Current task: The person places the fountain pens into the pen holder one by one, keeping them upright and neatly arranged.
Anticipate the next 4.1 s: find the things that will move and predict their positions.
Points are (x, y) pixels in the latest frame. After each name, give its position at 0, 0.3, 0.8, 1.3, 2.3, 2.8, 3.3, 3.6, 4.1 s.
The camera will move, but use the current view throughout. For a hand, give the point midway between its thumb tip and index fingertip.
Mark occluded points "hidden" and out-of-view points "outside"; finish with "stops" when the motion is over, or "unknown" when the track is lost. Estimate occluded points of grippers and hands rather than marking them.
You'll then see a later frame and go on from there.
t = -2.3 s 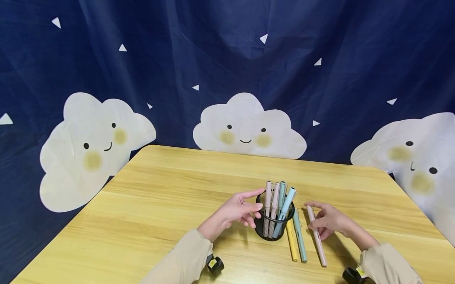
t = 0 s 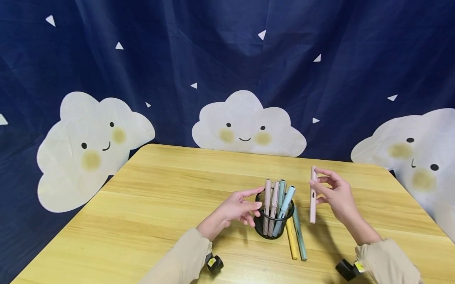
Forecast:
pale pink fountain pen: (314, 195) (310, 192) (304, 187) (301, 185) (289, 202) (285, 206) stops
right hand: (314, 177) (311, 173) (312, 169) (311, 169) (295, 185) (292, 190) (292, 191) (296, 188) (298, 191)

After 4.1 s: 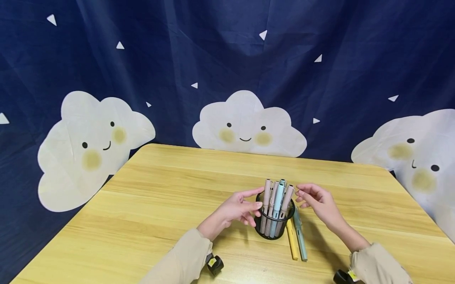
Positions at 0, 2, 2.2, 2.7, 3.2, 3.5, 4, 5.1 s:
sage green fountain pen: (300, 234) (300, 234) (300, 234) (303, 235) (305, 231) (305, 228) (307, 221) (307, 200)
right hand: (299, 191) (294, 215) (293, 216) (294, 218) (297, 214) (298, 210) (302, 205) (308, 183)

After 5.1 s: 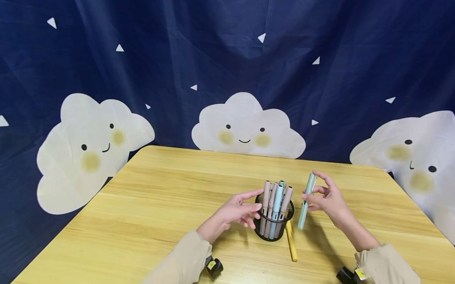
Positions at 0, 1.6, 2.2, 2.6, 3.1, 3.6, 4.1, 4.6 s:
sage green fountain pen: (306, 201) (295, 195) (292, 198) (286, 207) (283, 209) (280, 212) (284, 213) (284, 213)
right hand: (307, 184) (300, 181) (298, 183) (294, 189) (291, 189) (288, 192) (296, 189) (298, 194)

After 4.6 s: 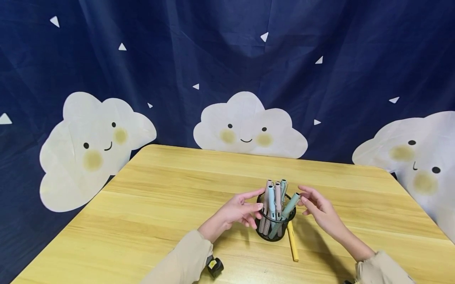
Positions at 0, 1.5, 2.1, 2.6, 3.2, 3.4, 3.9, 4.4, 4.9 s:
yellow fountain pen: (293, 238) (293, 238) (292, 238) (296, 239) (298, 236) (299, 231) (302, 217) (308, 203) (311, 192)
right hand: (300, 194) (291, 214) (288, 216) (291, 218) (292, 215) (294, 211) (299, 199) (309, 184) (320, 177)

